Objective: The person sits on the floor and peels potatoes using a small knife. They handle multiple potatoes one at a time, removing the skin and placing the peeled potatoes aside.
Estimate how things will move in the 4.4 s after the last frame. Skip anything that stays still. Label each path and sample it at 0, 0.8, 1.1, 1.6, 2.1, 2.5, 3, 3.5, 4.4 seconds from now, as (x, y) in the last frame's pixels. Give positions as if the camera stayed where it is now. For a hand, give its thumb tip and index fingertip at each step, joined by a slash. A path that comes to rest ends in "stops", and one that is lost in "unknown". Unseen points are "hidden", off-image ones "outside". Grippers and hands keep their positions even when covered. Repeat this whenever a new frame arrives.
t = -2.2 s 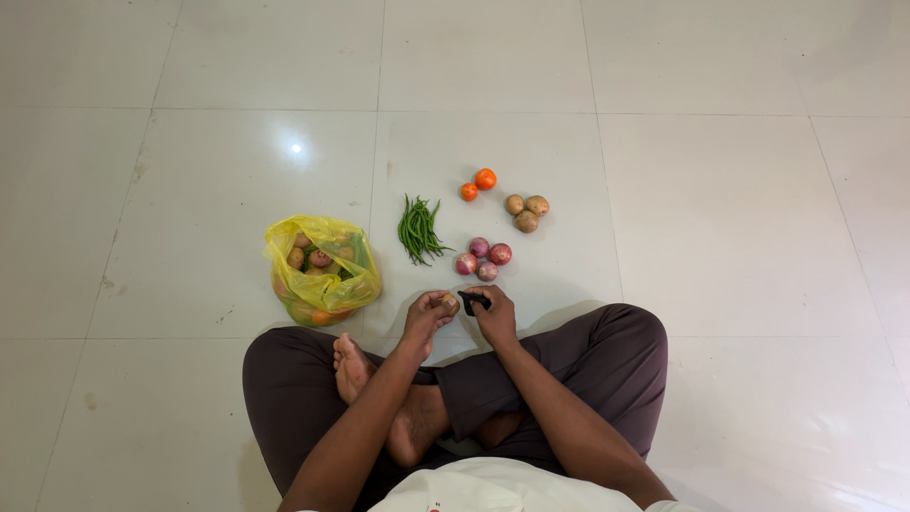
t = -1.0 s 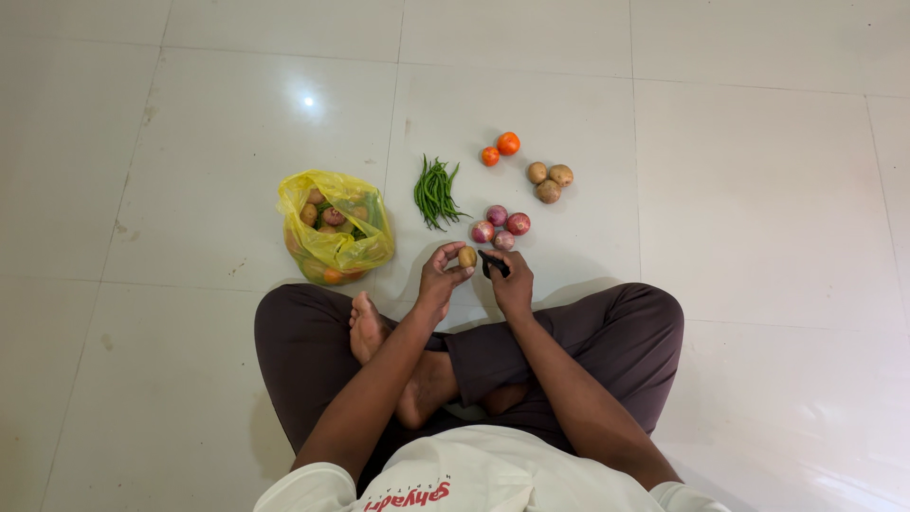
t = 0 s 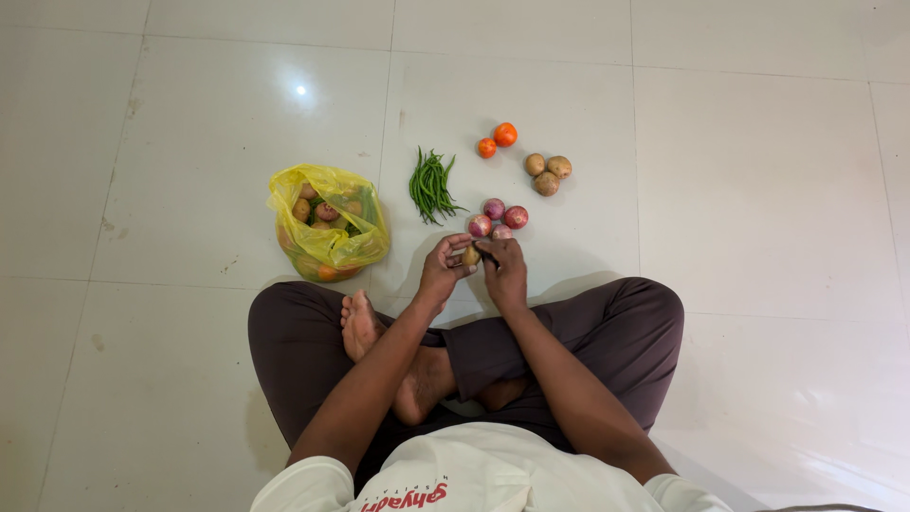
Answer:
left hand: (474, 269)/(470, 236) (473, 258)/(474, 239) (474, 259)/(475, 237) (474, 265)/(472, 240) (470, 259)/(472, 237) (471, 262)/(473, 240) (472, 258)/(472, 244) (466, 252)/(463, 238) (472, 262)/(472, 245)

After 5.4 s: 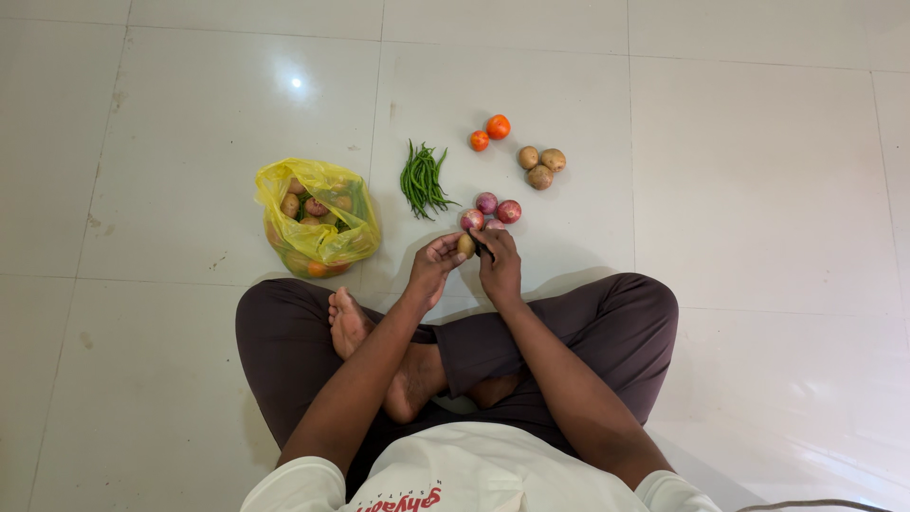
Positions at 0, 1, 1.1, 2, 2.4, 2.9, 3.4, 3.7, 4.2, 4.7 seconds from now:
small brown potato: (465, 246) (449, 235) (454, 237) (467, 248) (467, 248) (467, 252) (467, 252) (467, 252) (464, 245) (464, 245)
left hand: (464, 255)/(465, 234) (437, 231)/(445, 223) (443, 233)/(450, 223) (460, 253)/(464, 236) (462, 253)/(464, 234) (466, 260)/(467, 238) (465, 258)/(466, 241) (469, 259)/(467, 242) (465, 259)/(460, 231) (467, 260)/(461, 231)

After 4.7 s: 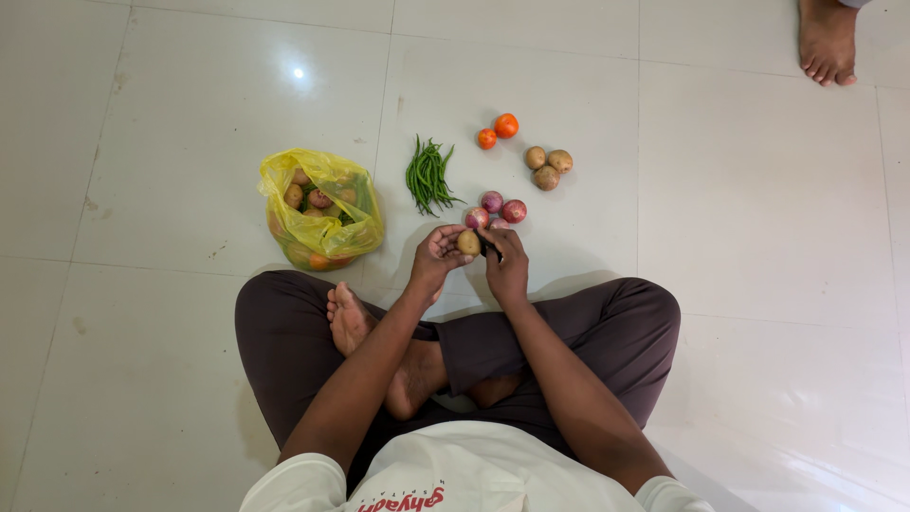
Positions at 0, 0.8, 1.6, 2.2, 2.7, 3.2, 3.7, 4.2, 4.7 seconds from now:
left hand: (470, 258)/(465, 230) (457, 240)/(464, 227) (468, 254)/(469, 231) (466, 251)/(468, 234) (465, 254)/(462, 233) (465, 256)/(460, 235) (467, 258)/(461, 237) (469, 261)/(469, 239) (464, 246)/(467, 232)

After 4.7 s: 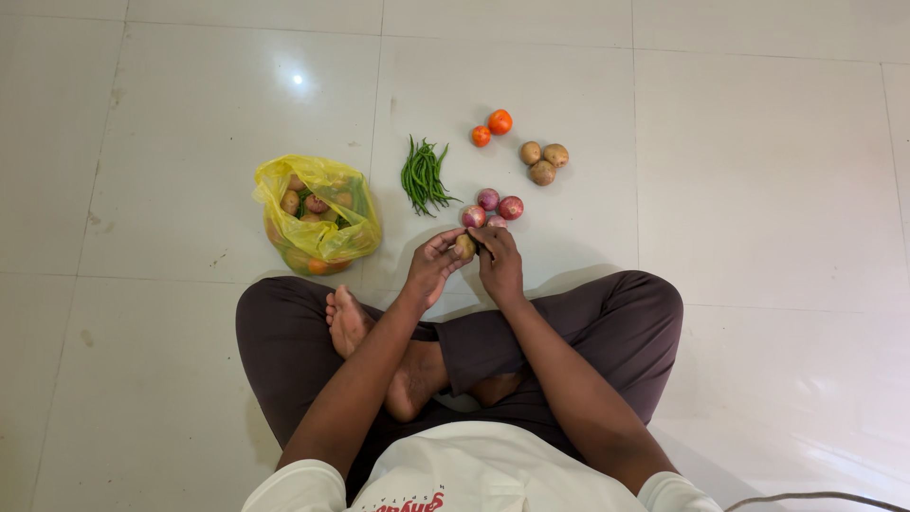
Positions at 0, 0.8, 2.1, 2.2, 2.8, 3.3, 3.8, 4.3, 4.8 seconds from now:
left hand: (460, 246)/(464, 232) (456, 243)/(466, 234) (454, 242)/(454, 225) (458, 243)/(456, 226) (463, 257)/(461, 233) (450, 240)/(448, 223) (460, 250)/(462, 231) stops

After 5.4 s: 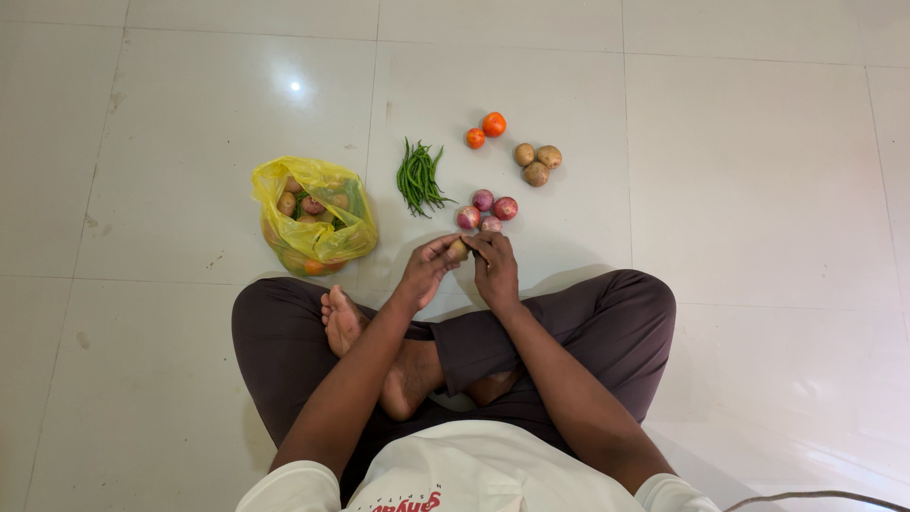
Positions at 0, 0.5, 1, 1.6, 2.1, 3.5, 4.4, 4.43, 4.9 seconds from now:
small brown potato: (458, 250) (441, 233) (449, 237) (454, 247) (454, 251) (455, 251) (453, 242) (454, 241) (459, 248)
left hand: (454, 251)/(462, 237) (432, 234)/(434, 224) (447, 244)/(444, 225) (460, 262)/(452, 236) (454, 250)/(454, 237) (447, 246)/(449, 242) (452, 247)/(450, 234) (451, 246)/(450, 233) (458, 259)/(461, 236)

